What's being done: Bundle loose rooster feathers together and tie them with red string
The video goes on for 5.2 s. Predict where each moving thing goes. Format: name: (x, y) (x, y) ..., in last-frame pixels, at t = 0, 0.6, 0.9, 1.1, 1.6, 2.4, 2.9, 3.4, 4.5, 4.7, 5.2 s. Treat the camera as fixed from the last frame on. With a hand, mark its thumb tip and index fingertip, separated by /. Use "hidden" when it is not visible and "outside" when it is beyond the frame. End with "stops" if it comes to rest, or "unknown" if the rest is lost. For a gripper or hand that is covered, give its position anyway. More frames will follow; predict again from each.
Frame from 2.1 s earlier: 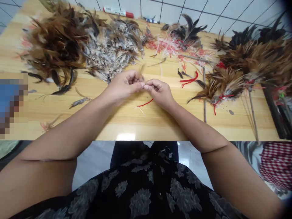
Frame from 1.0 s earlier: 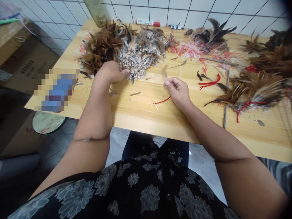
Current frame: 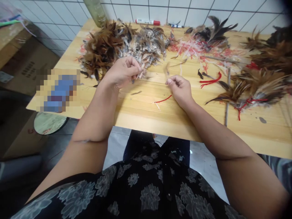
small bunch of brown rooster feathers: (167, 74) (163, 74) (161, 75) (162, 75) (164, 72) (158, 72) (158, 72) (163, 75) stops
left hand: (149, 67)/(134, 68) (171, 80)/(157, 73) (170, 79)/(155, 71) (171, 81)/(156, 72) (168, 77)/(157, 80) (166, 74)/(157, 78) (168, 76)/(157, 79) (161, 77)/(152, 72) (128, 80)/(126, 79) (123, 78)/(126, 76) (123, 78)/(127, 78)
right hand: (162, 76)/(166, 85) (155, 78)/(159, 86) (155, 80)/(158, 87) (152, 83)/(157, 88) (157, 81)/(160, 87) (154, 84)/(157, 87) (153, 84)/(157, 87) (156, 82)/(162, 88) (157, 80)/(164, 87) (157, 80)/(164, 87) (157, 82)/(162, 88)

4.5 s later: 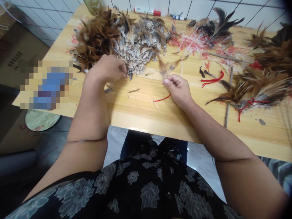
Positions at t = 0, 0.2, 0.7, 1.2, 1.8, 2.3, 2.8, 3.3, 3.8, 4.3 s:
left hand: (125, 76)/(123, 75) (120, 74)/(122, 72) (120, 74)/(123, 74) (137, 70)/(134, 67) (163, 86)/(156, 82) (165, 81)/(158, 80) (162, 82)/(157, 82) (165, 82)/(157, 82) (167, 83)/(157, 81) (147, 81)/(146, 76)
right hand: (156, 77)/(163, 85) (156, 77)/(163, 85) (157, 79)/(161, 86) (156, 80)/(161, 86) (153, 79)/(158, 85) (155, 77)/(158, 83) (153, 79)/(156, 84) (151, 78)/(159, 85) (149, 82)/(155, 87) (156, 73)/(161, 82)

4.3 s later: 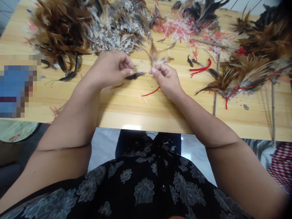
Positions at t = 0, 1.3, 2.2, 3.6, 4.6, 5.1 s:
small bunch of brown rooster feathers: (155, 61) (151, 65) (151, 62) (151, 63) (149, 61) (148, 62)
left hand: (134, 73)/(131, 69) (148, 71)/(143, 73) (148, 67)/(140, 70) (154, 67)/(144, 68) (153, 72)/(145, 75) (149, 74)/(143, 75)
right hand: (142, 63)/(149, 74) (138, 75)/(145, 78) (143, 72)/(146, 76) (138, 72)/(147, 78) (139, 74)/(146, 82) (145, 77)/(144, 83)

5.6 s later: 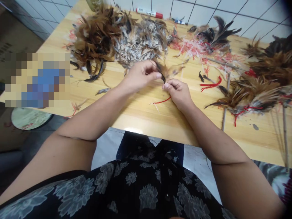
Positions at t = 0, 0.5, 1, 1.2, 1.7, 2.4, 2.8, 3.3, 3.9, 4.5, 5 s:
left hand: (162, 77)/(154, 74) (133, 74)/(131, 72) (145, 67)/(137, 60) (155, 73)/(147, 68) (164, 79)/(151, 76) (174, 83)/(158, 80) (166, 75)/(157, 77) (166, 79)/(156, 71) (168, 82)/(159, 70) (173, 84)/(161, 82) (169, 82)/(159, 80)
right hand: (157, 82)/(162, 89) (160, 77)/(163, 86) (159, 78)/(162, 86) (159, 75)/(162, 85) (158, 76)/(161, 85) (153, 78)/(162, 86) (154, 79)/(161, 86) (155, 78)/(158, 85) (156, 81)/(157, 88) (153, 85)/(156, 93) (153, 83)/(155, 88)

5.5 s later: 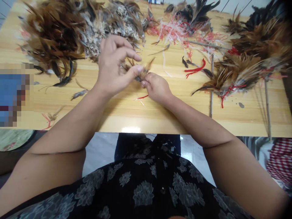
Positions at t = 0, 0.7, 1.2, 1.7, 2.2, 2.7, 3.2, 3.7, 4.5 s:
small bunch of brown rooster feathers: (141, 71) (148, 61) (143, 62) (142, 61) (150, 56) (150, 57) (148, 56) (145, 61) (151, 56)
right hand: (139, 81)/(140, 86) (140, 63)/(143, 78) (134, 68)/(141, 80) (134, 68)/(142, 80) (144, 65)/(149, 77) (143, 64)/(150, 77) (140, 64)/(147, 78) (132, 70)/(145, 80) (142, 66)/(150, 76)

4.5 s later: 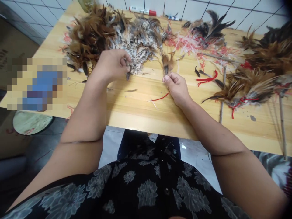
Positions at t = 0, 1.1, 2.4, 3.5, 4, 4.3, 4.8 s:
small bunch of brown rooster feathers: (167, 64) (164, 65) (161, 68) (165, 65) (162, 67) (161, 68) (161, 70)
left hand: (134, 71)/(128, 64) (162, 83)/(156, 82) (147, 66)/(140, 61) (152, 63)/(140, 59) (155, 83)/(148, 69) (152, 80)/(154, 79) (155, 82)/(155, 80)
right hand: (158, 72)/(163, 82) (153, 71)/(161, 82) (152, 75)/(159, 84) (156, 73)/(161, 83) (153, 72)/(158, 84) (150, 74)/(157, 84) (146, 81)/(158, 87)

